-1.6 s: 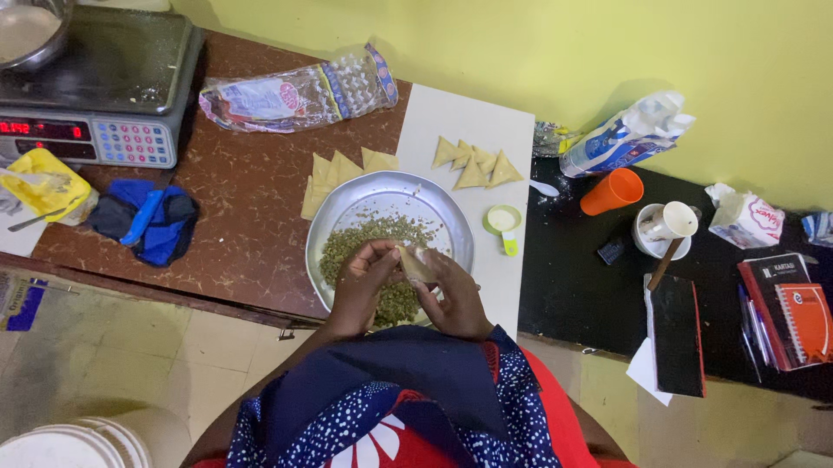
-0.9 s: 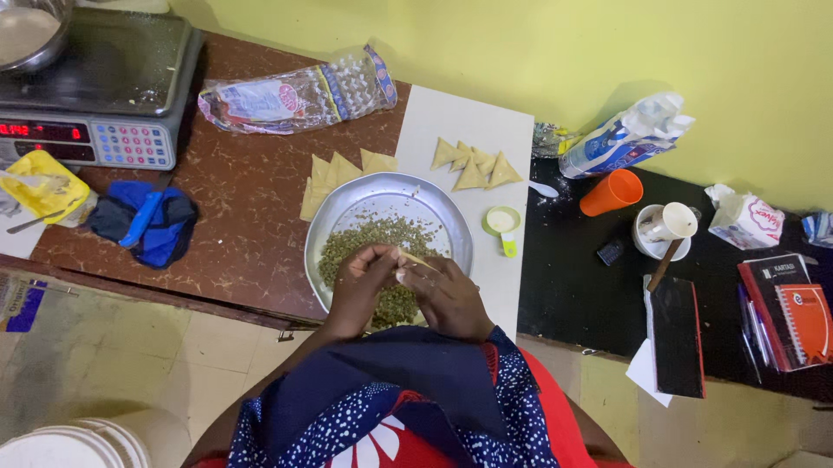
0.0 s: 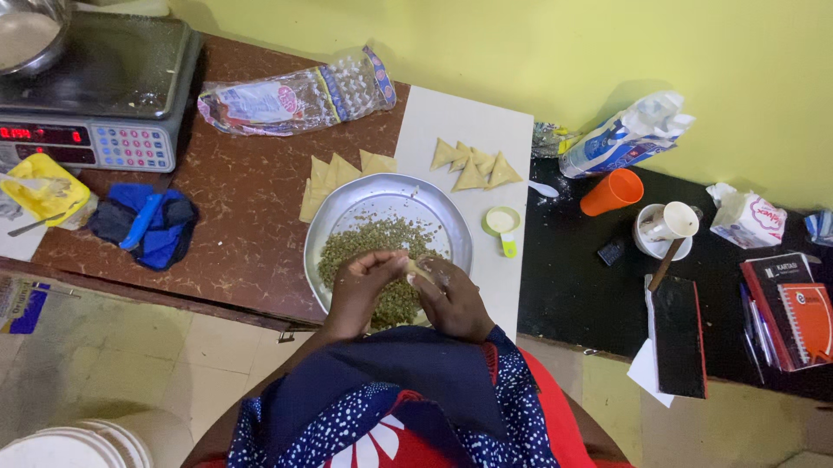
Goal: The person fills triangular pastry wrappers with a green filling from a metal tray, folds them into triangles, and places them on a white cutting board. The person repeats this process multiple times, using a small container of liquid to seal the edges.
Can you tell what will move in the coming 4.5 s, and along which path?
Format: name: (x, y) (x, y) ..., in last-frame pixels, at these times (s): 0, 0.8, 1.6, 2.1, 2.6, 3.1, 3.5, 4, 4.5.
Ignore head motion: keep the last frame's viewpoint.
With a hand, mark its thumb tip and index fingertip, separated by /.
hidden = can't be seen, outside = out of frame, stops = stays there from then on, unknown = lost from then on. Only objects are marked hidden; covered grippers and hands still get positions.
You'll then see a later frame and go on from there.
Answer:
filled triangular pastry: (416, 269) (417, 254) (424, 265) (465, 184) hidden hidden hidden hidden (473, 179)
pastry wrapper cone: hidden hidden hidden hidden hidden (388, 150) (404, 135) (378, 145) (391, 169)
folded pastry wrapper: (376, 162) (376, 162) (376, 162) (376, 162) (376, 162) (386, 146) (403, 133) (377, 139) (396, 147)
left hand: (405, 258)/(406, 254) (390, 252)/(398, 257) (385, 250)/(420, 262) (367, 250)/(404, 256) (322, 267)/(359, 267) (328, 264)/(352, 259) (366, 234)/(375, 226) (381, 144)/(371, 135) (385, 171)/(382, 168)
right hand: (416, 284)/(407, 273) (426, 263)/(436, 238) (434, 261)/(442, 239) (467, 188)/(476, 178) (427, 145)/(422, 140) (397, 138)/(394, 126) (414, 127)/(419, 117) (402, 124)/(403, 116) (395, 174)/(399, 156)

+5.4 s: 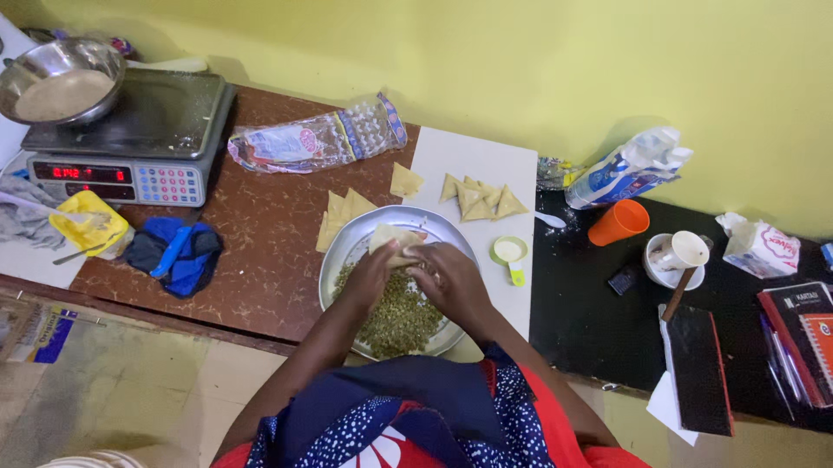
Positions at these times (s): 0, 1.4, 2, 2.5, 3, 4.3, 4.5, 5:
pastry wrapper cone: (393, 242) (414, 316) (384, 308) (357, 309) (355, 306) (398, 295) (395, 294) (371, 284)
metal spoon: (459, 304) (459, 304) (451, 294) (438, 270) (424, 278) (409, 297) (411, 295) (453, 291)
left hand: (407, 237)/(397, 234) (434, 331)/(430, 305) (402, 327)/(394, 294) (386, 324)/(364, 308) (382, 319)/(365, 308) (416, 316)/(410, 292) (408, 305)/(407, 287) (388, 302)/(383, 280)
right hand: (408, 270)/(410, 248) (413, 299)/(411, 276) (458, 306)/(464, 297) (442, 270)/(441, 262) (438, 268)/(431, 269) (414, 296)/(403, 288) (424, 303)/(413, 295) (469, 279)/(456, 297)

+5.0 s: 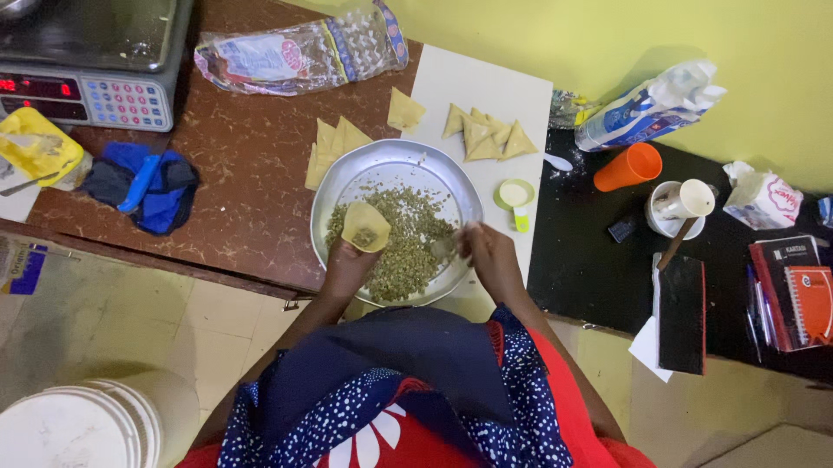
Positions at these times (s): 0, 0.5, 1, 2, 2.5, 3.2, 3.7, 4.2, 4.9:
pastry wrapper cone: (366, 227) (361, 236) (389, 231) (395, 229) (374, 234) (367, 235) (392, 226) (395, 230) (369, 228)
metal spoon: (454, 238) (421, 239) (421, 236) (420, 249) (450, 234) (434, 229) (419, 240) (420, 242) (423, 247)
left hand: (385, 247)/(379, 223) (376, 254)/(368, 233) (407, 253)/(404, 230) (403, 251)/(407, 229) (388, 251)/(390, 235) (383, 252)/(381, 236) (406, 248)/(409, 225) (410, 253)/(413, 228) (384, 250)/(380, 223)
right hand: (473, 226)/(458, 244) (450, 231)/(433, 232) (436, 245)/(428, 237) (439, 261)/(429, 255) (468, 233)/(454, 230) (454, 226)/(440, 221) (440, 244)/(430, 241) stops

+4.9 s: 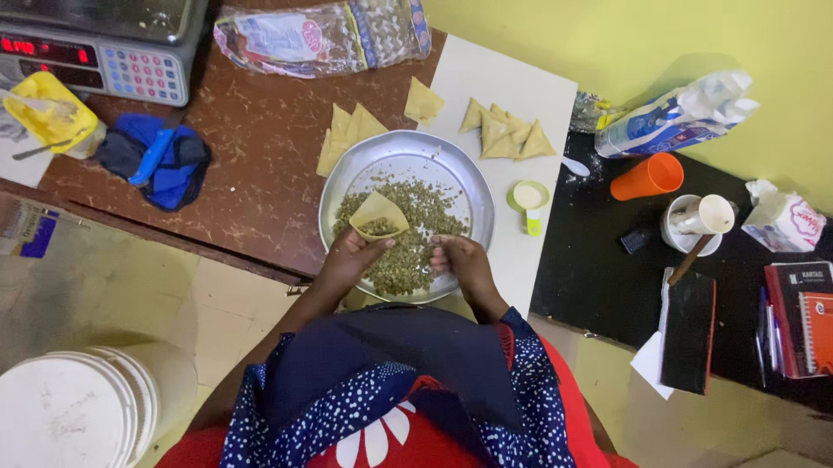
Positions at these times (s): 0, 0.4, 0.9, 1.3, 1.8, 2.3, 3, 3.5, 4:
pastry wrapper cone: (377, 218) (389, 219) (399, 217) (399, 229) (409, 227) (418, 229) stops
metal spoon: (431, 242) (454, 222) (440, 226) (483, 204) (455, 216) stops
left hand: (391, 243)/(389, 215) (401, 246)/(399, 217) (408, 244)/(408, 220) (406, 250)/(410, 228) (419, 247)/(423, 224) (420, 249)/(430, 230) (424, 262)/(434, 243) (424, 252)/(432, 236) (426, 253)/(436, 233)
right hand: (446, 242)/(437, 241) (479, 225)/(465, 218) (463, 241)/(460, 239) (473, 227)/(465, 218) (437, 220)/(434, 219) (434, 238)/(434, 229) (431, 241)/(429, 236) (431, 249)/(430, 245) (445, 249)/(434, 248)

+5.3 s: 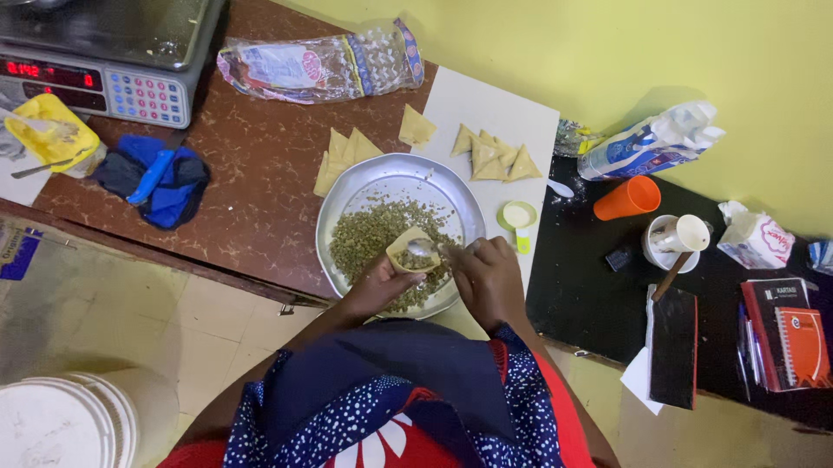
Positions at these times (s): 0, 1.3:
pastry wrapper cone: (413, 252) (388, 235)
metal spoon: (433, 251) (454, 259)
left hand: (419, 276)/(423, 248) (393, 266)/(398, 243)

